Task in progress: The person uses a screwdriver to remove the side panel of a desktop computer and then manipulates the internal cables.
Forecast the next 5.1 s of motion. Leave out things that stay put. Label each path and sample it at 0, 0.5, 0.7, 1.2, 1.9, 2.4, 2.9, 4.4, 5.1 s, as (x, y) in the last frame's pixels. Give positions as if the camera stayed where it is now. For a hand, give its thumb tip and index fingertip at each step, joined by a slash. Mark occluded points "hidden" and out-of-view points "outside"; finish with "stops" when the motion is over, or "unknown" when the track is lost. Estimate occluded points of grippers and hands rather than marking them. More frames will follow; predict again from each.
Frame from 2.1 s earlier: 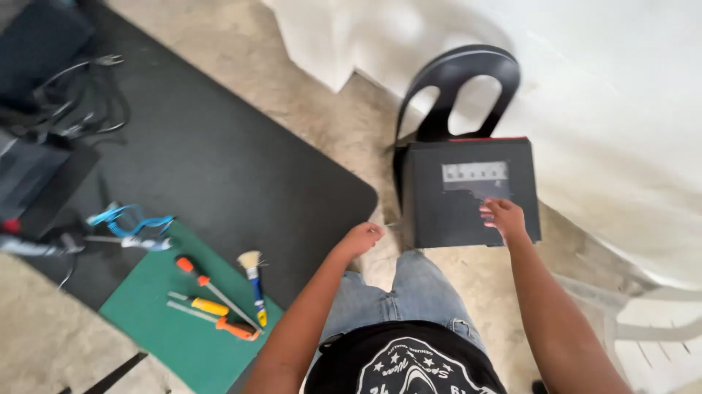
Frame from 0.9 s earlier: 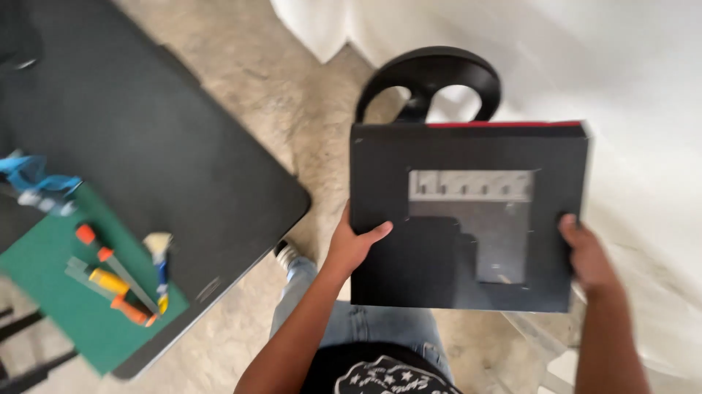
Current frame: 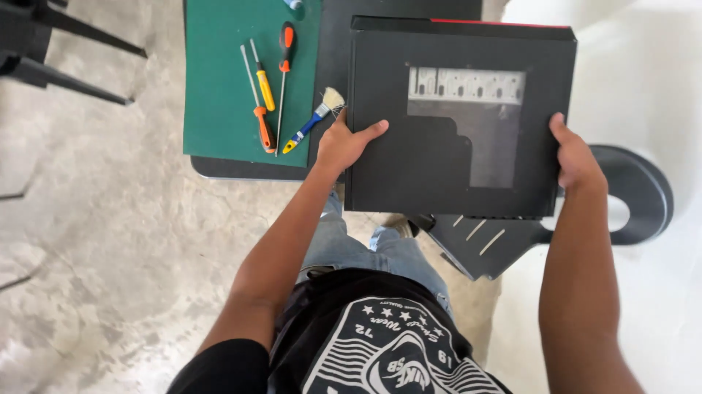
black desktop computer case: (458, 117) (428, 164) (407, 164) (409, 248) stops
black side panel with window: (458, 123) (432, 164) (410, 162) (412, 238) stops
blue-handled paintbrush: (314, 119) (314, 119) (314, 119) (317, 193) (262, 180) (263, 183) (247, 194) (256, 197) (256, 197)
long orange-and-black screwdriver: (283, 81) (283, 81) (283, 81) (283, 81) (283, 81) (260, 180) (267, 184) outside (322, 391)
left hand: (384, 123)/(351, 111) (354, 161)/(325, 145) (334, 157)/(327, 149) (323, 227)/(309, 214) (270, 207)/(260, 205) (261, 224)/(258, 205) (257, 235)/(240, 202) (346, 266)/(352, 254) (347, 264)/(351, 256)
right hand: (557, 113)/(546, 129) (560, 141)/(568, 161) (547, 130)/(564, 145) (584, 230)/(564, 227) (319, 273)/(322, 271) (278, 220)/(284, 226) (292, 211)/(283, 218) (349, 376)/(343, 364) (341, 374)/(335, 363)

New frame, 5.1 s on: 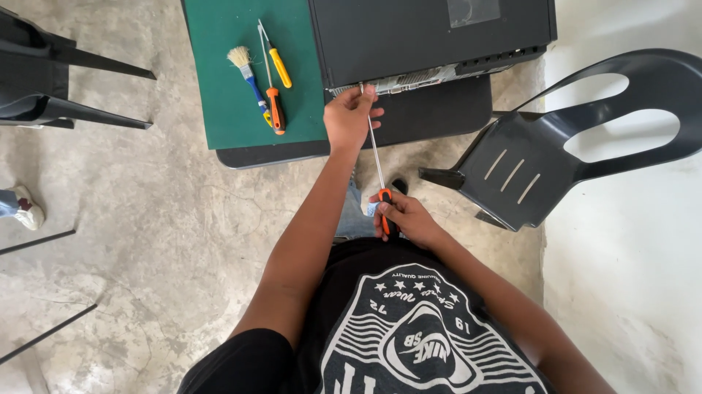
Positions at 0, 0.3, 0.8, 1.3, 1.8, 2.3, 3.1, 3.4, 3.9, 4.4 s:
long orange-and-black screwdriver: (380, 173) (379, 170) (378, 170) (381, 168) (384, 167) (393, 170) (491, 182) (518, 163) (532, 147) (532, 143)
left hand: (369, 88)/(368, 89) (366, 94)/(361, 94) (371, 93)/(362, 93) (360, 87)/(366, 88) (355, 87)/(369, 87) (361, 79)/(368, 88) (407, 113)/(413, 111) (518, 79)/(512, 85) (528, 63)/(529, 68) (544, 65)/(529, 80)
right hand: (380, 204)/(371, 202) (369, 206)/(385, 204) (375, 211)/(382, 195) (388, 208)/(379, 189) (391, 196)/(373, 188) (403, 176)/(386, 189) (495, 208)/(490, 194) (527, 191)/(519, 178) (541, 174)/(529, 160) (537, 171)/(531, 162)

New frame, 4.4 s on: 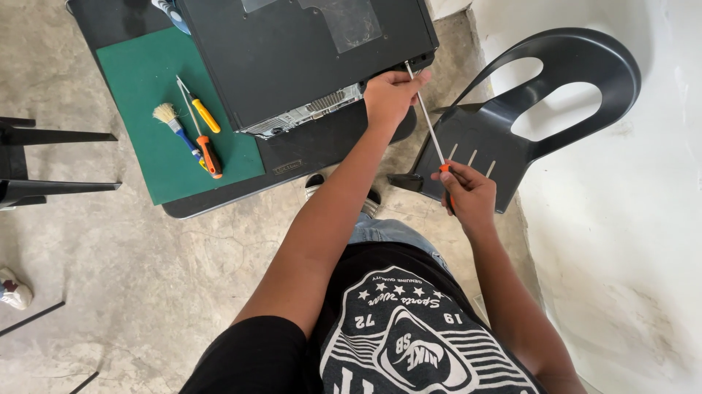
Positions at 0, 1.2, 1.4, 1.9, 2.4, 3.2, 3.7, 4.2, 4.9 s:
long orange-and-black screwdriver: (435, 147) (428, 150) (427, 149) (421, 151) (432, 149) (387, 203) (347, 187) (324, 189) (325, 184)
left hand: (427, 73)/(420, 88) (408, 73)/(408, 77) (416, 77)/(412, 81) (402, 76)/(410, 74) (404, 66)/(412, 74) (287, 188)/(286, 182) (143, 78)/(151, 79) outside outside
right hand: (446, 172)/(442, 163) (429, 192)/(432, 182) (416, 193)/(434, 182) (431, 190)/(422, 180) (431, 189)/(443, 174) (411, 226)/(411, 209) (369, 210)/(369, 194) (334, 215)/(339, 203) (329, 207)/(337, 195)

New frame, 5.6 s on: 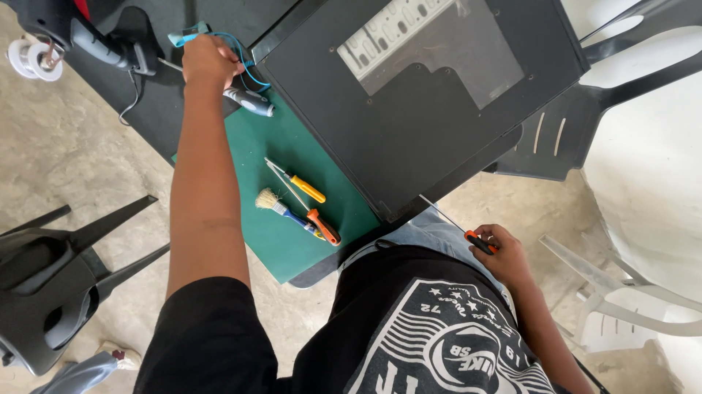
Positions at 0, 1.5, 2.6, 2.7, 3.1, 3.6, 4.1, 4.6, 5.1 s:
black side panel with window: (423, 93) (423, 93) (423, 93) (423, 93) (423, 93) (423, 93) (423, 93) (423, 93) (440, 66)
long orange-and-black screwdriver: (458, 227) (387, 238) (233, 186) (256, 226) (279, 245) (286, 242) (282, 246) (249, 251) (273, 227)
gray-and-blue screwdriver: (240, 97) (240, 97) (247, 166) (265, 209) (288, 229) (293, 236) (285, 236) stops
left hand: (243, 69)/(235, 64) (369, 226)/(358, 209) (260, 173)/(254, 180) (282, 215)/(271, 222) (303, 232)/(286, 236) (333, 224)/(283, 239) (308, 224)/(272, 236) (249, 241)/(259, 253) (259, 234)/(243, 242)
right hand: (473, 250)/(477, 236) (420, 260)/(417, 240) (456, 220)/(450, 210) (451, 214)/(444, 205) (436, 219)/(430, 214) (510, 142)/(504, 139) (488, 162)/(485, 159) (585, 68)/(577, 69) (600, 58)/(592, 55)

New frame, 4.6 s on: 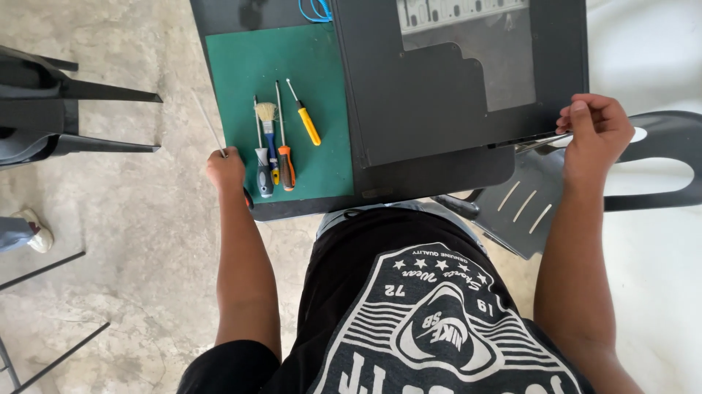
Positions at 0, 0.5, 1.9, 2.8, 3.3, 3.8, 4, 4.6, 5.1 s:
black side panel with window: (466, 63) (468, 64) (470, 61) hidden hidden (523, 234) (544, 214) (525, 215) (525, 215)
long orange-and-black screwdriver: (224, 153) (258, 141) stops
left hand: (228, 148)/(231, 163) (241, 144)/(222, 145) (234, 159)/(230, 161) (382, 81)/(332, 55) (383, 75)/(334, 48) (384, 67)/(338, 41) (375, 68)/(335, 41) (378, 70)/(332, 49) (379, 74)/(334, 50)
right hand: (581, 102)/(574, 100) (595, 105)/(590, 100) (447, 149)/(442, 121) unknown

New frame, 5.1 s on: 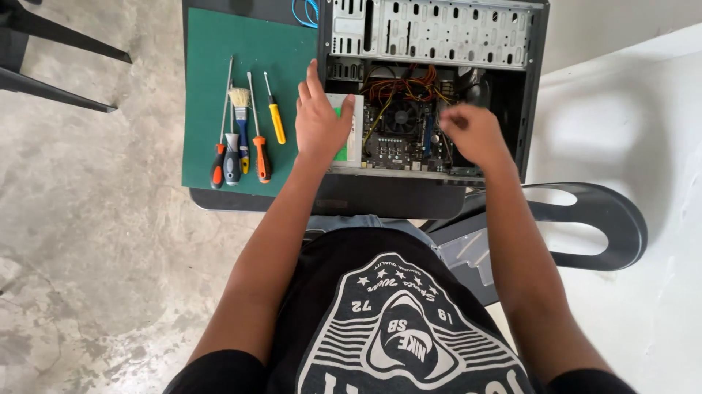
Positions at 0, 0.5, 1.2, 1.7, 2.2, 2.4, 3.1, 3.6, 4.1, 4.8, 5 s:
right hand: (444, 124)/(444, 117) (424, 111)/(429, 107) (470, 121)/(471, 121) (423, 110)/(421, 105) (428, 94)/(430, 92) (426, 92)/(434, 89) (421, 81)/(423, 84) (416, 91)/(421, 87) (418, 84)/(424, 79) (417, 74)/(424, 70) (416, 74)/(423, 72)

